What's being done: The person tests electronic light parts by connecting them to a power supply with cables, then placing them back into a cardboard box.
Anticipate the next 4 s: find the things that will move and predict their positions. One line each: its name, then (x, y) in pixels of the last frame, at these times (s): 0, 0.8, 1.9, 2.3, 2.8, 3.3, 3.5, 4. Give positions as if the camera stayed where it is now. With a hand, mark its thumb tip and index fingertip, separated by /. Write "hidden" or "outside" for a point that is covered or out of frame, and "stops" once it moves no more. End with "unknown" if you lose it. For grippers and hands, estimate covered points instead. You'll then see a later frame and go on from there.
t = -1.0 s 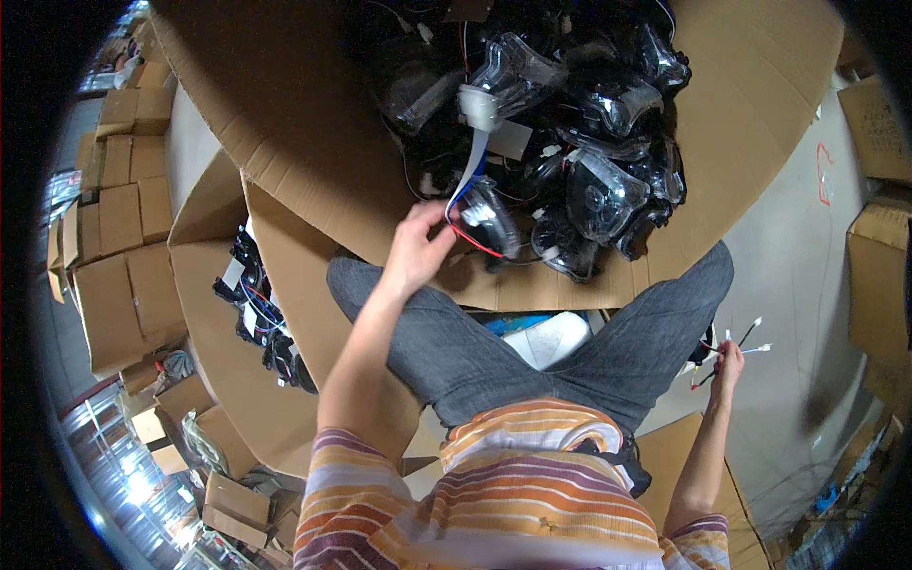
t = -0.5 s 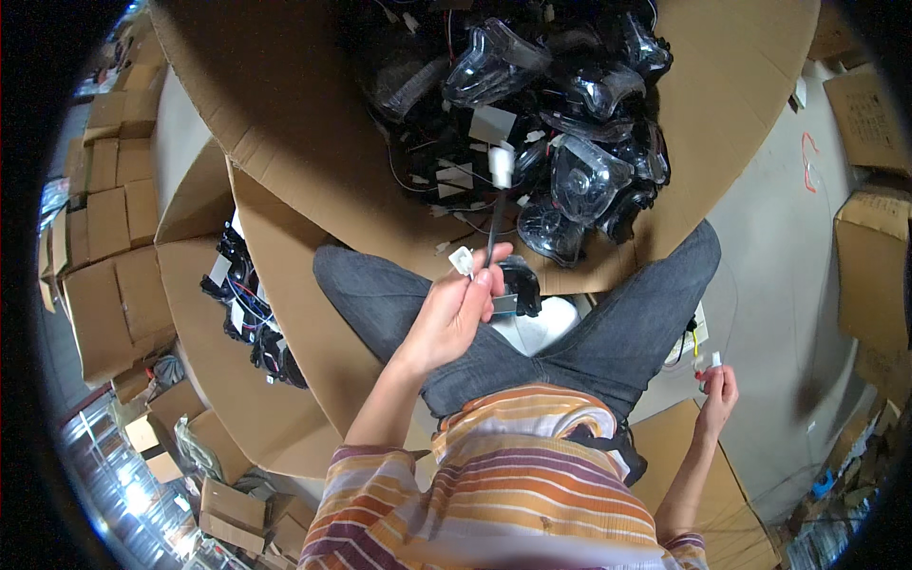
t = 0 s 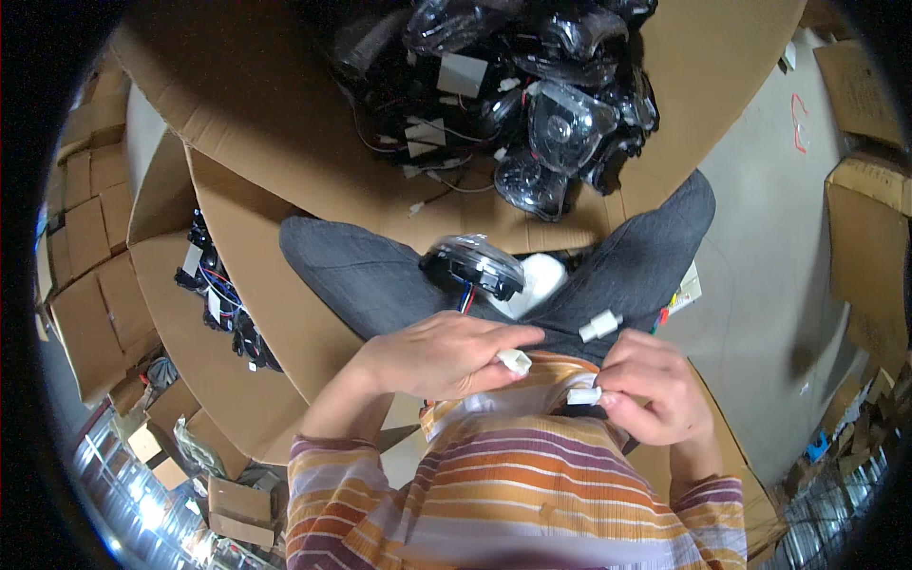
clear-lens black headlight with wires: (475, 266) (481, 297) (481, 309) (481, 307) (478, 302) (474, 303) stops
power test cable with white connectors: (591, 395) (542, 415) (518, 418) (519, 417) (568, 383) (547, 399) (500, 414) (516, 411)
left hand: (511, 369)/(535, 326) (505, 438)/(469, 424) (491, 432)/(494, 421) (490, 430)/(482, 425) (463, 416)/(474, 410) (459, 420)/(468, 403) (457, 426)/(471, 413) (441, 417)/(450, 414)
right hand: (606, 394)/(606, 387) (546, 412)/(551, 407) (527, 420)/(532, 414) (527, 419)/(532, 413) (578, 389)/(578, 382) (556, 392)/(551, 388) (511, 416)/(508, 407) (528, 411)/(523, 402)

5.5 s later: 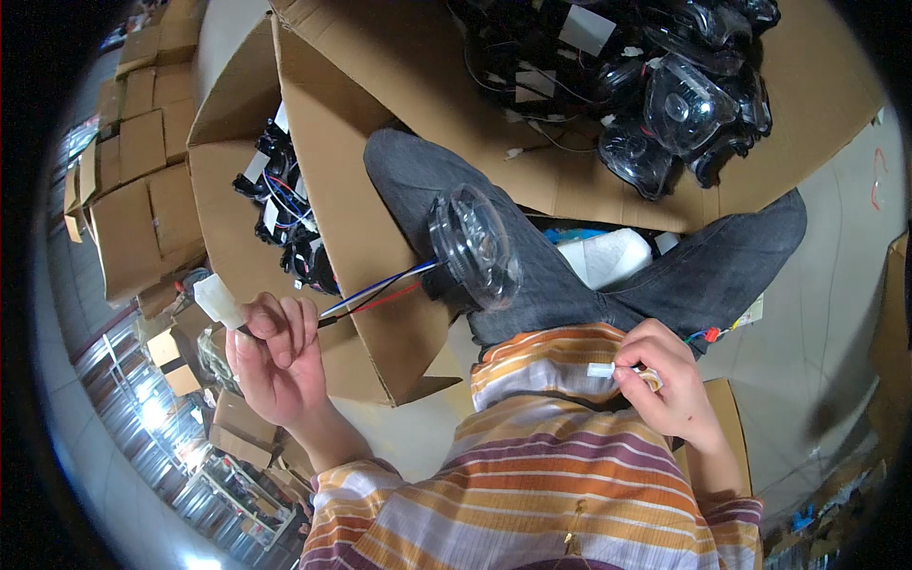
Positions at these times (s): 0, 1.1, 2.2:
clear-lens black headlight with wires: (472, 249) hidden (281, 220)

